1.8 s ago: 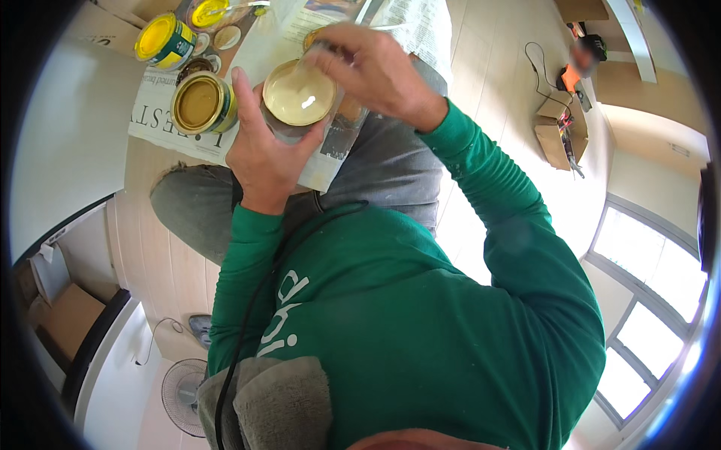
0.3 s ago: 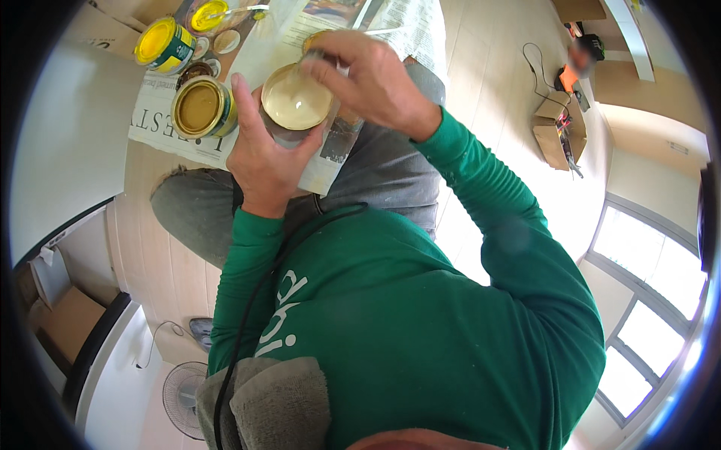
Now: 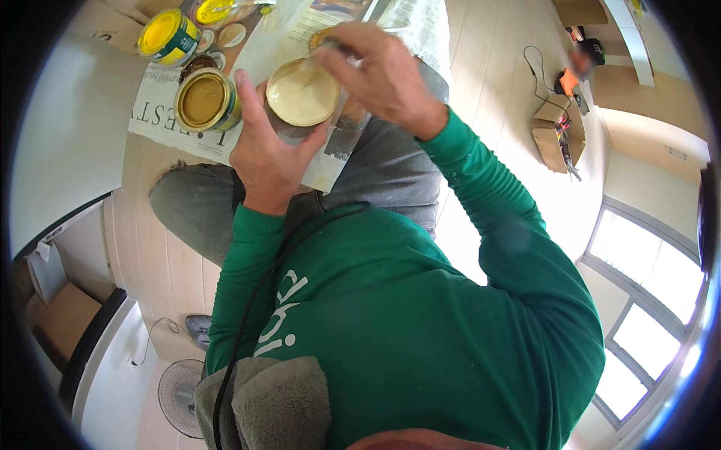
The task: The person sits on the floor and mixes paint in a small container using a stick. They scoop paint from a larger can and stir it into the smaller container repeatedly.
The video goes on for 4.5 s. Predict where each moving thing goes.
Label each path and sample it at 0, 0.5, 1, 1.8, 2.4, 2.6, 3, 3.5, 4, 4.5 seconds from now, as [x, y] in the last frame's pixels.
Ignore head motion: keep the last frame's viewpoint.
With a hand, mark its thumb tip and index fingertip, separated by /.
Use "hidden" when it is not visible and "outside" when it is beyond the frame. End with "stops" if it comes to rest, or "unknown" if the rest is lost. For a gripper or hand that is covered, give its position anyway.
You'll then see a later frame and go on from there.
small paintbrush: [314, 62] [312, 59] [319, 63] [313, 60] [322, 51] [307, 60] [326, 74] [330, 74] [333, 70] [336, 61]
right hand: [324, 57]/[329, 45] [324, 60]/[329, 45] [327, 64]/[332, 52] [320, 65]/[329, 52] [326, 55]/[334, 37] [320, 63]/[327, 49] [325, 70]/[331, 56] [332, 77]/[335, 56] [334, 72]/[340, 58] [337, 64]/[344, 52]

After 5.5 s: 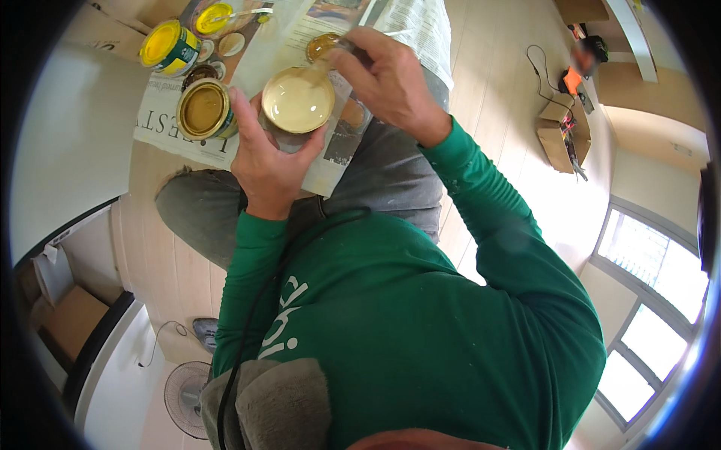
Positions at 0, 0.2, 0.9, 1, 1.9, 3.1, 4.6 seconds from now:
small paintbrush: [324, 65] [318, 68] [323, 71] [325, 76] [313, 78] [330, 73] [322, 71]
white stirring stick: [367, 12] [367, 12] [367, 12] [367, 12] [367, 12] [367, 12] outside
left hand: [320, 126]/[232, 88] [320, 128]/[229, 90] [313, 127]/[218, 92] [313, 128]/[217, 95] [311, 129]/[223, 96] [314, 126]/[228, 89] outside
right hand: [328, 66]/[335, 54] [325, 70]/[329, 63] [343, 62]/[334, 63] [341, 72]/[339, 71] [320, 77]/[322, 65] [333, 73]/[339, 61] outside

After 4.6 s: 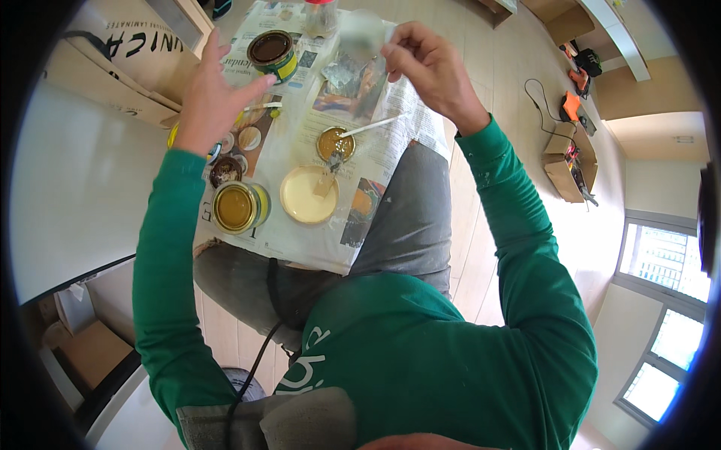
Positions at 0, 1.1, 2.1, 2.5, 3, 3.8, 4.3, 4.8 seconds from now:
can of dark brown paint: [273, 55] [278, 93] [283, 112] [282, 112] [280, 113] [283, 124] stops
white stirring stick: [389, 58] [300, 63] [294, 80] [286, 103] [281, 100] [289, 88] stops
left hand: [266, 76]/[219, 28] [302, 114]/[238, 22] [306, 134]/[246, 43] [304, 133]/[244, 43] [303, 132]/[247, 44] [182, 134]/[172, 92] [218, 196]/[196, 171] [265, 238]/[207, 226]
right hand: [381, 53]/[385, 54] [317, 39]/[328, 48] [307, 66]/[322, 66] [297, 80]/[312, 79] [289, 91]/[296, 83] [299, 85]/[303, 79] [295, 90]/[303, 86] [297, 89]/[308, 83]

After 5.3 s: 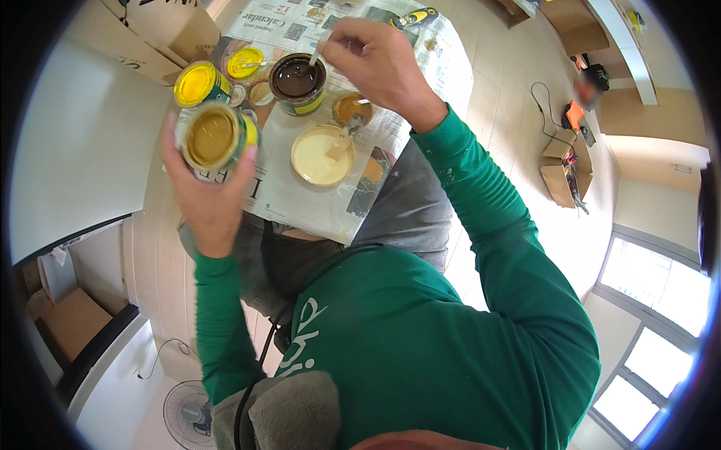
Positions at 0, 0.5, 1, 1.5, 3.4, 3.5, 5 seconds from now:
small clear container of cream paint: [322, 155] [322, 155] [322, 155] [322, 158] [304, 146] stops
can of ochre paint: [219, 138] [295, 6] [298, 35] stops
white stirring stick: [315, 55] [314, 65] [314, 65] [315, 62] [336, 48] [338, 45] [341, 43]
left hand: [248, 148]/[174, 115] [309, 14]/outside [276, 72]/[237, 25] [339, 178]/[268, 115] [315, 171]/[243, 111] stops
right hand: [317, 55]/[327, 54] [321, 59]/[327, 57] [316, 58]/[326, 54] [325, 48]/[341, 54] [349, 37]/[357, 51] [352, 34]/[359, 50] [364, 31]/[373, 53]

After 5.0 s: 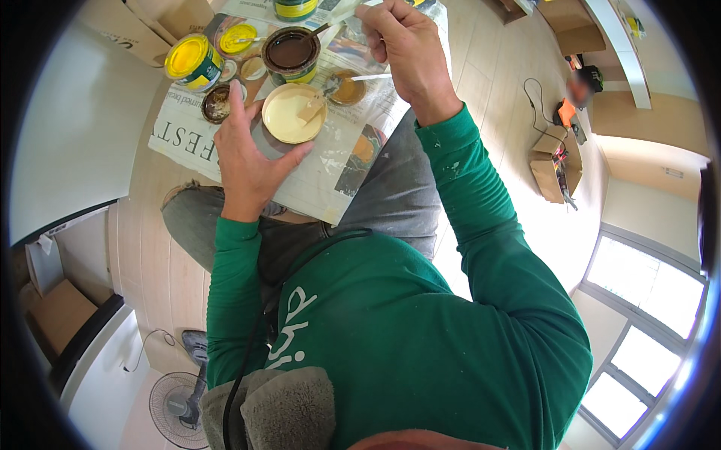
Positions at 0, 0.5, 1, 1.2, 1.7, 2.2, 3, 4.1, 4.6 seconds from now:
white stirring stick: [338, 19] [314, 75] [309, 88] [310, 88] [311, 88] [311, 97] [310, 114] [206, 133] [222, 128]
left hand: [303, 144]/[234, 82] [303, 144]/[234, 82] [308, 144]/[235, 80] [308, 144]/[235, 80] [308, 144]/[235, 80] [289, 144]/[224, 87] [236, 137]/[203, 98] [195, 162]/[170, 139] [223, 155]/[203, 131]
right hand: [362, 8]/[369, 30] [328, 69]/[333, 71] [322, 87]/[328, 81] [322, 89]/[329, 82] [323, 91]/[329, 83] [325, 99]/[330, 87] [327, 115]/[329, 101] [244, 136]/[225, 127] [250, 142]/[256, 135]

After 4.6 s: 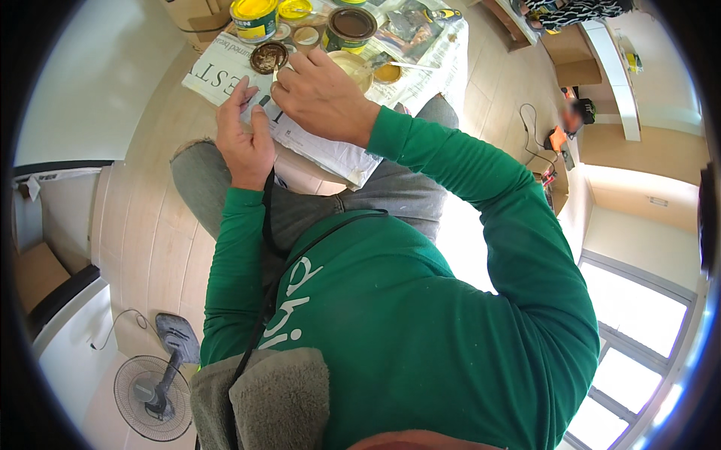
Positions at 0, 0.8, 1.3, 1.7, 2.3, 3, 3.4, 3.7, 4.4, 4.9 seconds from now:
small clear container of cream paint: [351, 72] [355, 76] [360, 84] [364, 86] stops
white stirring stick: [276, 71] [303, 72] stops
left hand: [255, 108]/[243, 79] [351, 103]/[300, 37] [350, 115]/[297, 47] [352, 116]/[301, 47] [352, 119]/[303, 47] [352, 120]/[305, 49] stops
right hand: [287, 100]/[293, 95] [367, 58]/[369, 60] [371, 61]/[376, 58] [368, 65]/[374, 65] [373, 66]/[378, 64] [378, 66]/[387, 68] [373, 66]/[379, 67] [372, 67]/[380, 67] stops

